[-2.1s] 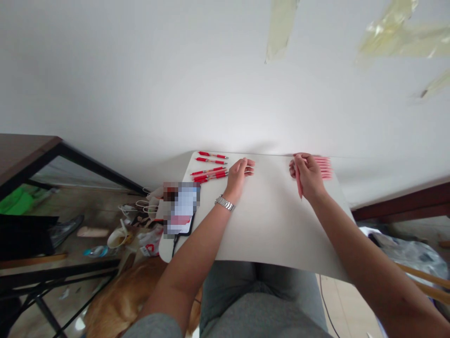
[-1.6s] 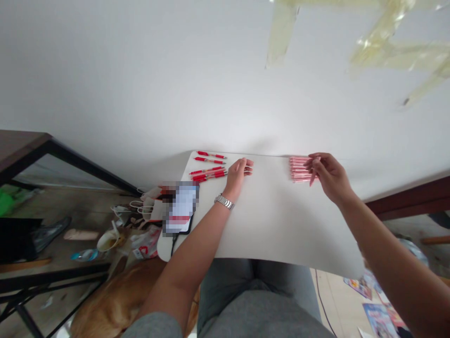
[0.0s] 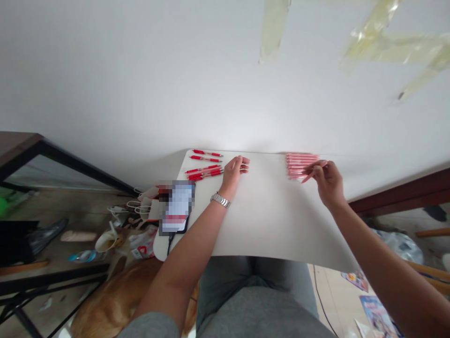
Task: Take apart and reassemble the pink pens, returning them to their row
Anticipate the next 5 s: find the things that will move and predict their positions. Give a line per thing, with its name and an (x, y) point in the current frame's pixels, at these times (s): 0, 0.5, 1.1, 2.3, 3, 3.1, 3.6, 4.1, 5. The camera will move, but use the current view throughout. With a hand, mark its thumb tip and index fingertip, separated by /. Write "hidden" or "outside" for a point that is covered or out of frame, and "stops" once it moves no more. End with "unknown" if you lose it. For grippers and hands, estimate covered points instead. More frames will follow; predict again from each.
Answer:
pink pen: (313, 174) (314, 174) (303, 182) (307, 179) stops
red pen: (202, 169) (202, 169) (202, 169) (202, 169) (202, 169) (202, 169) (202, 169) (202, 169) (210, 164)
left hand: (241, 156)/(248, 163) (241, 155)/(247, 163) (241, 156)/(248, 163) (243, 158)/(247, 165) (249, 162)/(252, 169) (253, 164)/(254, 169) (225, 162)/(226, 162) (208, 172)/(207, 173) (210, 173)/(204, 172)
right hand: (320, 165)/(317, 166) (310, 177)/(303, 169) (300, 185)/(295, 183) (280, 176)/(277, 175) (262, 173)/(262, 177) stops

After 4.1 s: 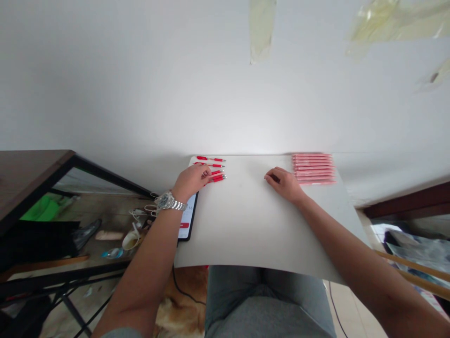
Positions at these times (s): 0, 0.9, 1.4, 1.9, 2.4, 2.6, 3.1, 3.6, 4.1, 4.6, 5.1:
pink pen: (212, 177) (213, 174) (217, 164) (255, 170) (258, 169) (261, 170) (262, 169) stops
left hand: (212, 177)/(211, 178) (214, 178)/(208, 178) (217, 170)/(216, 167) (259, 169)/(254, 170) (261, 169)/(257, 170) (262, 169)/(259, 170) (254, 161)/(261, 161) (254, 162)/(260, 163) stops

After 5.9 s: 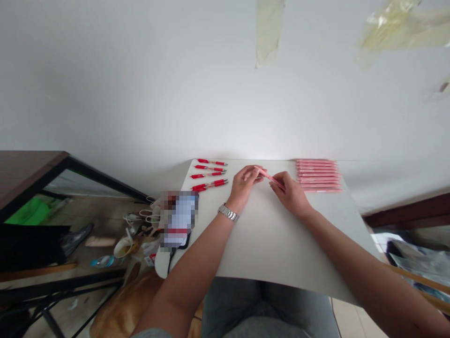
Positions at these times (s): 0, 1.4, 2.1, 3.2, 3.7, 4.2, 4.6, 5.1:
pink pen: (269, 177) (269, 176) (274, 182) (278, 179) stops
pink pen grip section: hidden hidden (258, 170) (248, 167) (252, 179) hidden hidden hidden
left hand: (259, 169)/(262, 169) (261, 171)/(263, 168) (256, 168)/(257, 168) (253, 169)/(253, 166) (254, 181)/(255, 178) (256, 180)/(253, 175) (263, 172)/(262, 171) (255, 168)/(253, 171)
right hand: (271, 184)/(273, 181) (275, 182)/(267, 172) (272, 184)/(269, 177) stops

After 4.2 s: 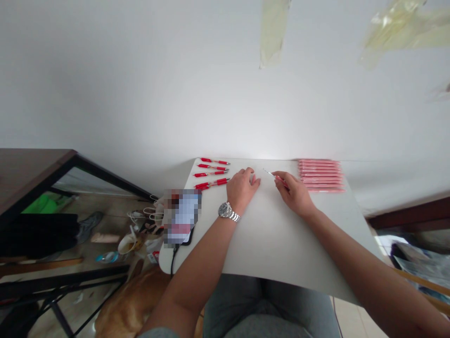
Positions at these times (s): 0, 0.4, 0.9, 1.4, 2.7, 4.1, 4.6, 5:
white pen refill: (270, 174) (269, 174) (269, 174) (270, 175) (268, 175) (247, 170) (252, 180) (253, 182)
left hand: (258, 179)/(255, 174) (265, 172)/(264, 170) (257, 168)/(255, 170) (253, 177)/(254, 176) (267, 177)/(267, 175) (248, 173)/(250, 168) (251, 178)/(253, 173) (253, 177)/(254, 174)

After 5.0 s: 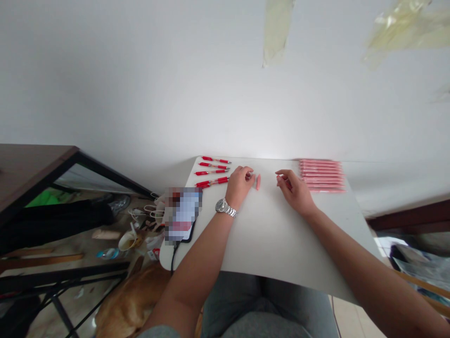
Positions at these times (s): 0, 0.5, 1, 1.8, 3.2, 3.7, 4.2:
white pen refill: (254, 181) (254, 190) stops
left hand: (254, 176)/(255, 173) (252, 173)/(255, 173) (267, 179)/(268, 174) (269, 179)/(270, 178) (261, 175)/(263, 173) (254, 172)/(255, 172) (255, 172)/(256, 176)

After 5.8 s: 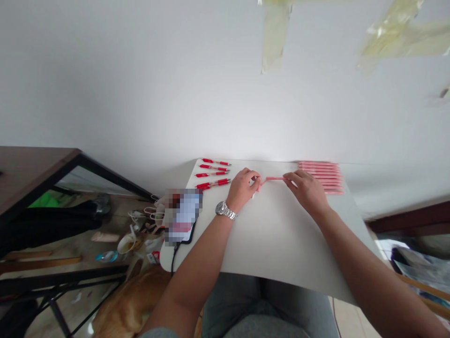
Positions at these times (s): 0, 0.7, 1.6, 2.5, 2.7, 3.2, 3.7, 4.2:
left hand: (259, 179)/(261, 181) (262, 181)/(261, 181) (253, 176)/(255, 176) stops
right hand: (286, 180)/(284, 178) (281, 181)/(280, 180) (287, 179)/(286, 177) (288, 179)/(286, 175) (288, 179)/(286, 175) (290, 177)/(289, 175) (286, 180)/(283, 176) (278, 186)/(278, 183)

